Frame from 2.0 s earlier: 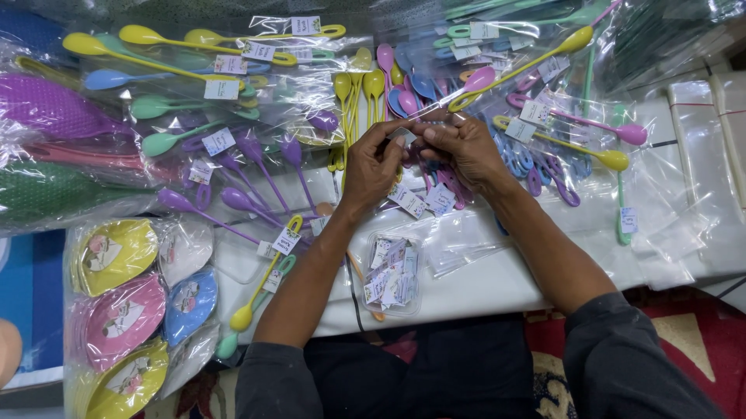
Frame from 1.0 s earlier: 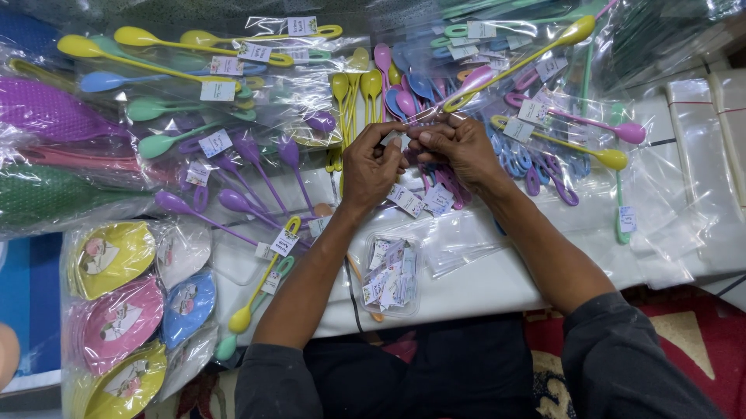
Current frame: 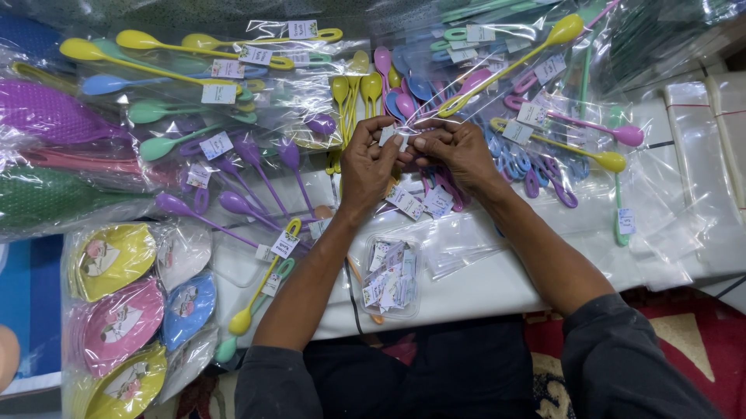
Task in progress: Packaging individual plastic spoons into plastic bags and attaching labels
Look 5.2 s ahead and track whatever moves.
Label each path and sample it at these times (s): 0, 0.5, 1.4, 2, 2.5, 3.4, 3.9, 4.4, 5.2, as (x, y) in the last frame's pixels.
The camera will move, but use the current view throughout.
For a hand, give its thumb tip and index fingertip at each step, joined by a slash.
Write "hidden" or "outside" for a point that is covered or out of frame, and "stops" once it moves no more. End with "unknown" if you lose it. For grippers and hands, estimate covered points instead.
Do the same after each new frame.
left hand: (396, 136)/(393, 121) (398, 138)/(395, 119) (396, 138)/(400, 127) (403, 144)/(404, 130) (398, 141)/(397, 123) (401, 146)/(402, 137) (399, 145)/(401, 137) (398, 146)/(400, 138) (400, 140)/(392, 129)

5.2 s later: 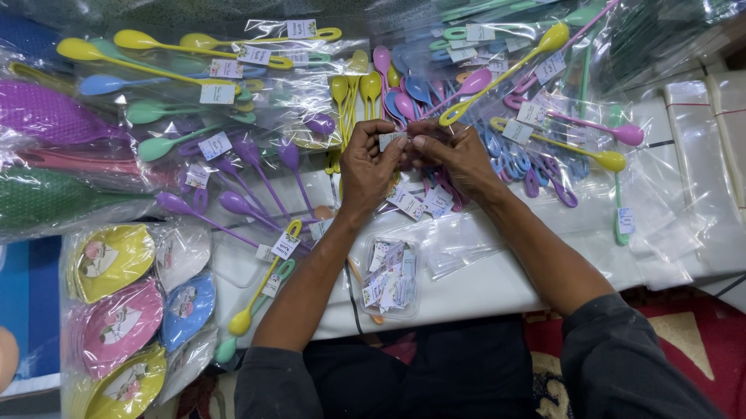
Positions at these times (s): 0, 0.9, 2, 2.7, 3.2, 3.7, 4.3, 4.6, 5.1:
yellow long spoon in clear plastic bag: (505, 76) (520, 83) (516, 88) (510, 85) (512, 83) (516, 91) (516, 100) (515, 103) (514, 107)
left hand: (400, 139)/(392, 128) (395, 137)/(388, 120) (407, 144)/(405, 137) (402, 141)/(402, 137) (406, 144)/(403, 138) (402, 143)/(398, 135) (410, 147)/(400, 137) (410, 145)/(395, 129) (410, 146)/(403, 130)
right hand: (415, 140)/(413, 129) (426, 130)/(426, 124) (418, 132)/(419, 128) stops

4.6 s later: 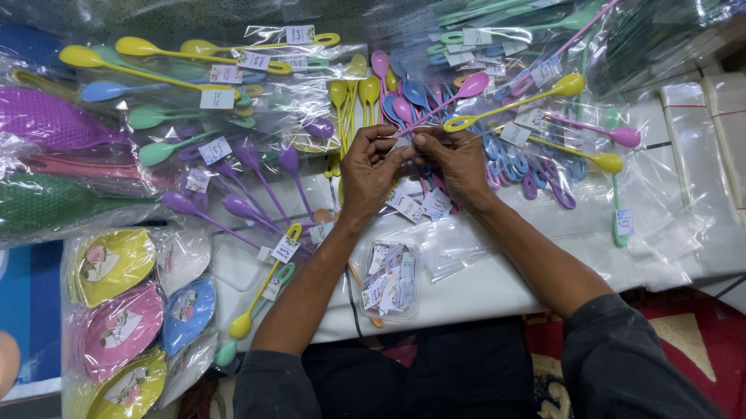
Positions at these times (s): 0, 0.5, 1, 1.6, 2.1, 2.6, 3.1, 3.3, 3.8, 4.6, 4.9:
small white paper label: (402, 143) (404, 141) (407, 140) (414, 139) (417, 130) (423, 127) (423, 128) (421, 128) (421, 126) (439, 126) (442, 125)
left hand: (409, 148)/(394, 132) (409, 148)/(402, 132) (401, 143)/(384, 128) (403, 143)/(383, 117) (398, 141)/(367, 119) (402, 142)/(375, 127) (410, 146)/(404, 137) (412, 147)/(407, 135) (406, 145)/(405, 130) (412, 150)/(419, 129) (424, 155)/(427, 126)
right hand: (417, 137)/(418, 133) (418, 137)/(421, 127) (436, 119)/(425, 112) (431, 125)/(430, 117) (431, 128)/(435, 119) (436, 121)/(442, 112) (436, 121)/(441, 112) (433, 121)/(438, 113) (435, 122)/(440, 112) (488, 100)/(429, 99) (484, 103)/(424, 105)

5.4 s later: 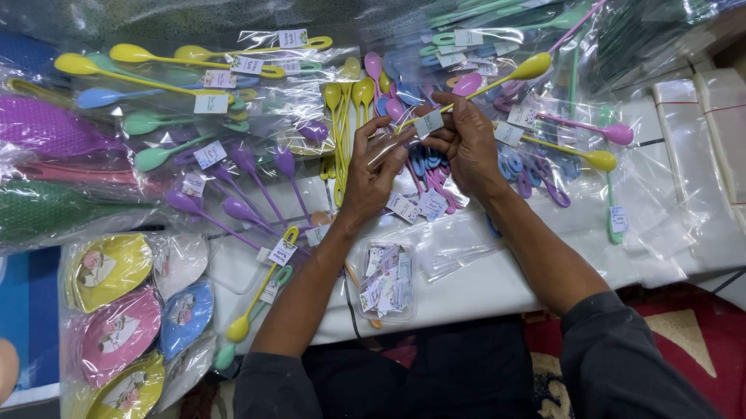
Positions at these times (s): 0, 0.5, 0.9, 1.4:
yellow long spoon in clear plastic bag: (476, 94) (487, 83) (441, 78) (433, 72)
small white paper label: (428, 122) (446, 112) (421, 130) (416, 128)
left hand: (406, 152)/(412, 127) (395, 145)/(402, 140) (411, 160)/(411, 155) (405, 159)/(409, 156)
right hand: (464, 101)/(440, 94) (451, 110)/(460, 93) (419, 127)/(414, 117) (426, 121)/(421, 108)

